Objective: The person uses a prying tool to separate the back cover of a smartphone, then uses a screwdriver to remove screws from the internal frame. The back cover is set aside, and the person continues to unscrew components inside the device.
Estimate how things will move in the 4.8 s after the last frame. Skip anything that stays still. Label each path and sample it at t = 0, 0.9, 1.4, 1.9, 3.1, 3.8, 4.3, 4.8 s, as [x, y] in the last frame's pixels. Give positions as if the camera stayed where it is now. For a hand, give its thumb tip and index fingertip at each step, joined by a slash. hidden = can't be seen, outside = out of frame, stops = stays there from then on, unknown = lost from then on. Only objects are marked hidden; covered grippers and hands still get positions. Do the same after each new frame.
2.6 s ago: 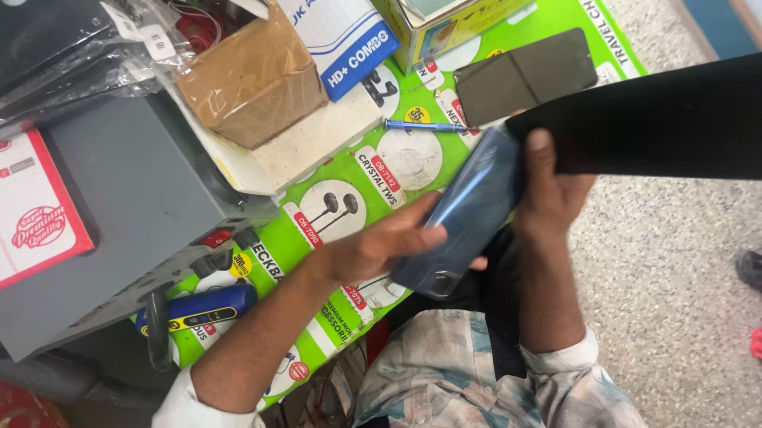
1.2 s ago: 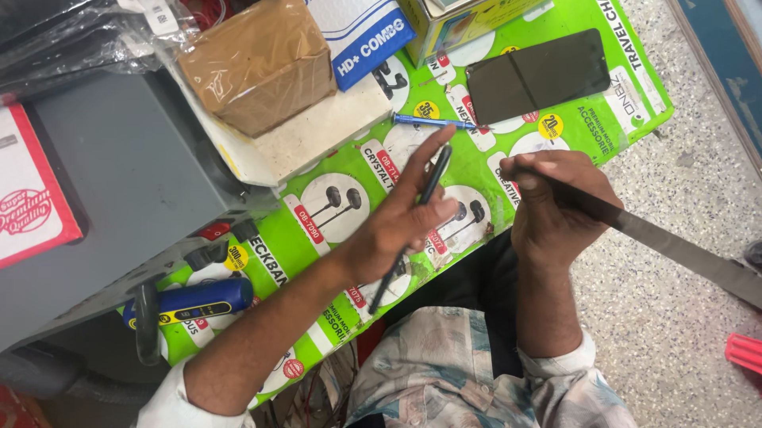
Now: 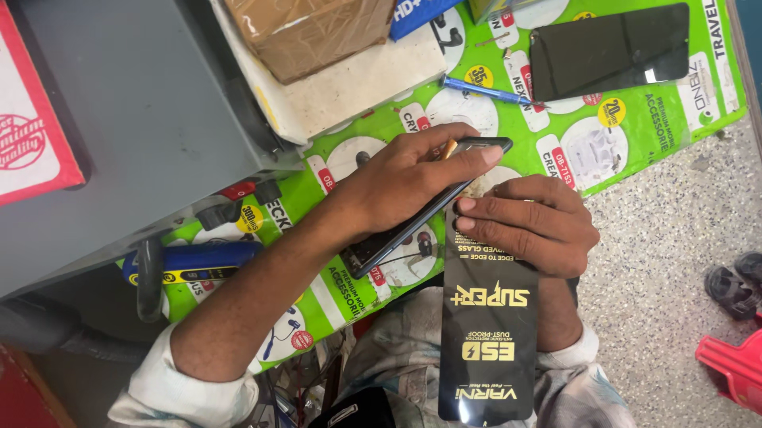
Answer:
dark blue smartphone: [429, 208] [429, 215] [428, 217] [432, 219] [442, 213] [448, 216] [455, 214] [458, 210]
black plastic sheet with gold lettering: [489, 311] [490, 318] [519, 315] [520, 321] [452, 355] [430, 374] [428, 376] [487, 344]
left hand: [487, 158]/[489, 157] [481, 158]/[486, 155] [476, 162]/[473, 155] [476, 164]/[479, 149] [467, 153]/[480, 146] [475, 163]/[485, 149] [468, 154]/[485, 150] [485, 148]/[491, 153]
right hand: [464, 225]/[466, 212] [468, 218]/[469, 208] [472, 230]/[480, 220] [469, 228]/[478, 221] [413, 265]/[417, 268] [398, 301]/[389, 296] [391, 305]/[382, 302] [448, 259]/[470, 249]

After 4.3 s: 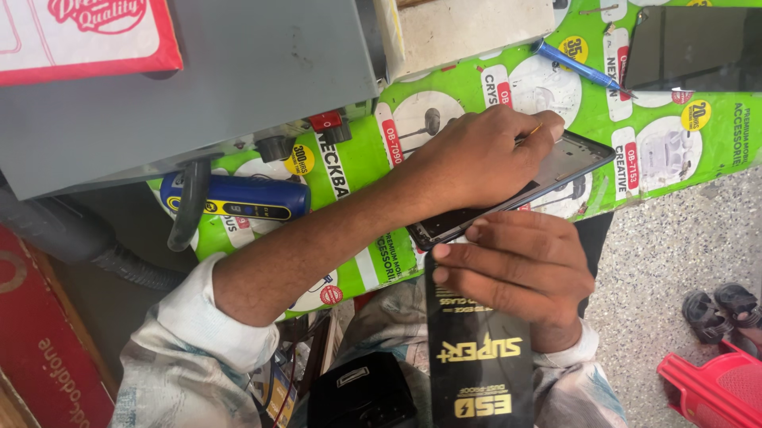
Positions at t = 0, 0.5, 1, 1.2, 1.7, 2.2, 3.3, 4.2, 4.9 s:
dark blue smartphone: [513, 194] [520, 190] [527, 131] [535, 140] [580, 167] [568, 176] [571, 151] [536, 123] [523, 112]
black plastic sheet with gold lettering: [480, 351] [543, 330] [745, 186] [737, 187] [751, 199] outside [735, 265] [727, 227] [730, 161]
left hand: [552, 131]/[562, 132] [581, 128]/[570, 137] [577, 103]/[583, 101] [593, 103]/[603, 108] [541, 180]/[663, 78] [528, 19]/[641, 115] [503, 81]/[614, 75] [430, 28]/[575, 62] [459, 21]/[566, 41]
right hand: [447, 271]/[441, 266] [516, 236]/[546, 230] [693, 147]/[724, 152] [683, 146]/[713, 146] [679, 147]/[705, 148] [690, 162]/[708, 163] [585, 221]/[607, 220] [573, 181]/[595, 177] [556, 156]/[580, 140]

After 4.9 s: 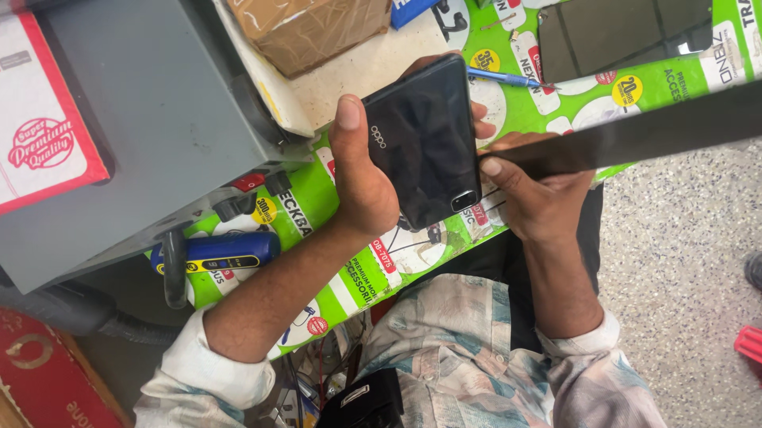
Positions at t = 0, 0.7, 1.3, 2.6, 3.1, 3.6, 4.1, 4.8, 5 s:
dark blue smartphone: [423, 143] [421, 137] [426, 141] [447, 117] [445, 132] [433, 140] [434, 141] [427, 146] [428, 147]
black plastic sheet with gold lettering: [637, 131] [596, 84] [600, 85] [540, 279] [536, 281] [542, 280] [558, 274] stops
left hand: [334, 95]/[447, 74] [332, 85]/[426, 57] [348, 94]/[433, 70] [434, 100]/[408, 82] [416, 115]/[392, 104] [414, 121]/[386, 127] [420, 127]/[390, 131] [427, 137]/[391, 150] [429, 143]/[395, 154]
right hand: [487, 163]/[503, 144] [479, 153]/[505, 119] [479, 150]/[505, 106] [498, 183]/[519, 164] [493, 186]/[510, 170] [496, 182]/[513, 166] [504, 177]/[517, 159] [505, 182]/[514, 154] [508, 188]/[516, 156]

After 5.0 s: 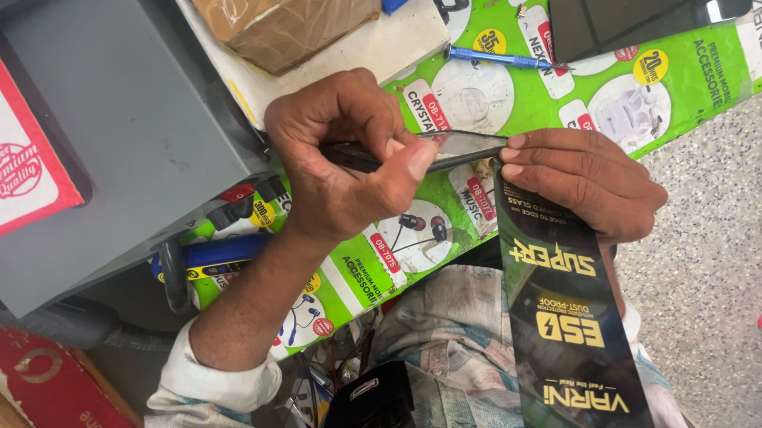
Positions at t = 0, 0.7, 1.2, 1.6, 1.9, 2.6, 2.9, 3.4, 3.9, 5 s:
dark blue smartphone: [414, 151] [409, 153] [407, 151] [413, 154] [408, 155] [396, 183] [413, 190] [421, 195] [416, 202] [430, 213]
black plastic sheet with gold lettering: [562, 289] [544, 295] [567, 291] [584, 281] [567, 288] [594, 102] [576, 97] [584, 116] [584, 116] [586, 163]
left hand: [415, 147]/[378, 160] [422, 151]/[381, 166] [418, 147]/[378, 161] [423, 150]/[381, 169] [427, 153]/[383, 168] [402, 87]/[394, 81] [427, 87]/[426, 84] [439, 106]/[431, 98] [435, 109]/[428, 103] [464, 127]/[448, 129]
right hand: [505, 191]/[514, 155] [492, 190]/[501, 158] [497, 185]/[501, 149] [502, 177]/[507, 143] [496, 185]/[502, 148] [464, 184]/[469, 168] [466, 197]/[480, 183] [476, 198]/[487, 185] [468, 204]/[483, 192] [488, 220]/[519, 175]

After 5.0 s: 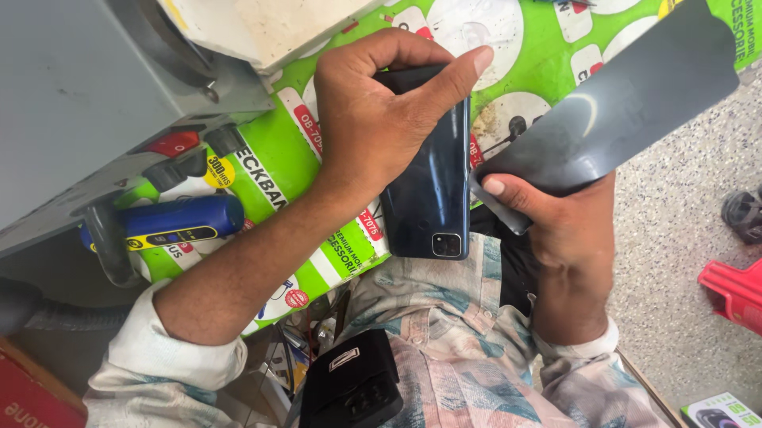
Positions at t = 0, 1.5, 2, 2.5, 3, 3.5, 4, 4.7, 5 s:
dark blue smartphone: [429, 169] [422, 172] [444, 159] [423, 168] [441, 156] [440, 158] [452, 157] [452, 157] [456, 147]
black plastic sheet with gold lettering: [610, 117] [581, 68] [632, 117] [597, 56] [649, 44] [637, 29] [666, 51] [662, 51] [660, 61]
left hand: [479, 61]/[458, 64] [482, 70]/[450, 88] [476, 53]/[464, 34] [471, 61]/[458, 51] [472, 42]/[467, 33] [472, 40]/[469, 32] [484, 41]/[477, 28] [482, 36]/[477, 27] [473, 11]/[467, 12]
right hand: [490, 180]/[527, 129] [477, 161]/[499, 122] [500, 149]/[534, 118] [474, 142]/[500, 105] [496, 117]/[524, 83] [492, 119]/[527, 67] [493, 118]/[536, 67] [560, 95]/[572, 53] [511, 120]/[554, 50]

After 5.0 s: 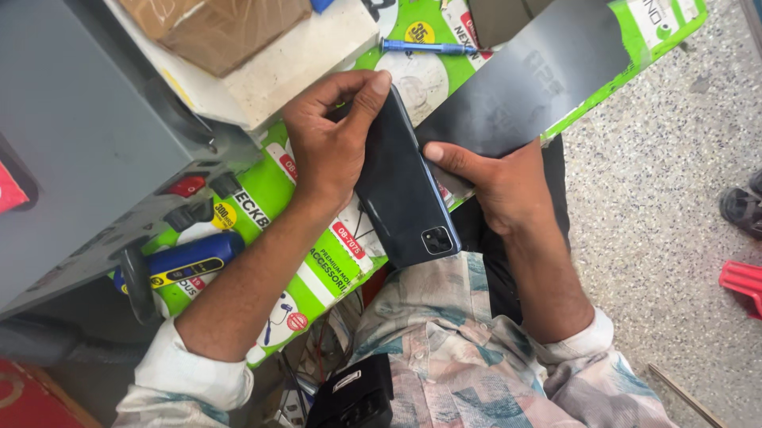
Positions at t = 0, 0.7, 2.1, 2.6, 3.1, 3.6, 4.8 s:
dark blue smartphone: [398, 181] [387, 195] [380, 204] [376, 202] [369, 192] [423, 182] [439, 205]
black plastic sheet with gold lettering: [526, 95] [511, 109] [475, 39] [431, 34] [477, 27] [639, 210] [574, 308]
left hand: [385, 85]/[384, 86] [379, 93]/[381, 90] [389, 120]/[389, 125] [373, 109]/[379, 74] [362, 103]/[325, 48] [437, 178]/[456, 126] [436, 257]/[476, 166]
right hand: [432, 154]/[456, 100] [413, 153]/[453, 102] [408, 128]/[422, 94] [415, 125]/[410, 54] [397, 143]/[419, 89] [433, 184]/[494, 138] [466, 206]/[474, 178]

